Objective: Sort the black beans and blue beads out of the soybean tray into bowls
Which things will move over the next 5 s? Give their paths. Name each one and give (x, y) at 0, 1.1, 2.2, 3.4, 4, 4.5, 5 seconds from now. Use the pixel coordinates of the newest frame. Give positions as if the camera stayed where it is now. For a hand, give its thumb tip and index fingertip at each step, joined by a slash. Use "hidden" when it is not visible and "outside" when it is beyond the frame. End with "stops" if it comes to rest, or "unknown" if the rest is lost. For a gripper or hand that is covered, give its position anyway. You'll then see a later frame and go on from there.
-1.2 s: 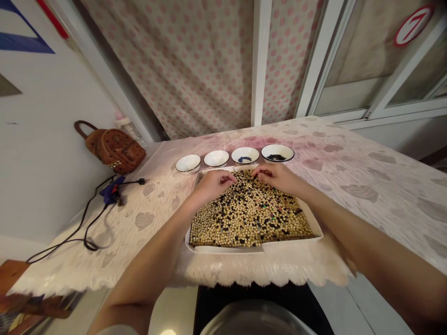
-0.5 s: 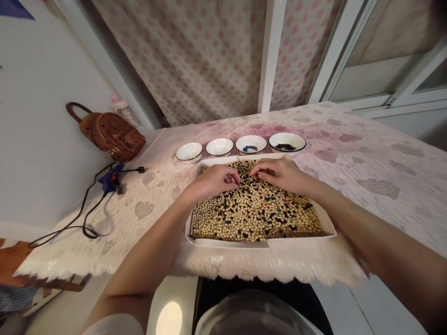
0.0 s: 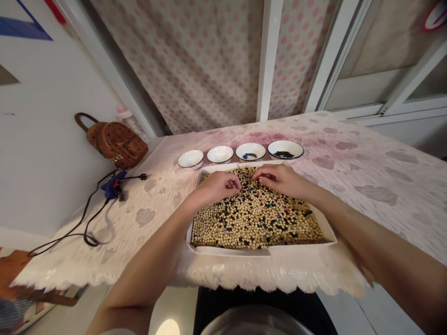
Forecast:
small pale bead: hidden (238, 187) (218, 157) hidden hidden hidden hidden
small pale bead: hidden hidden hidden (248, 194) (216, 155) hidden hidden
left hand: (239, 192)/(242, 192) (234, 190)/(240, 190) (218, 160)/(221, 158) (248, 196)/(250, 196) (215, 158)/(219, 157) (231, 180)/(238, 180) (228, 188)/(231, 186)

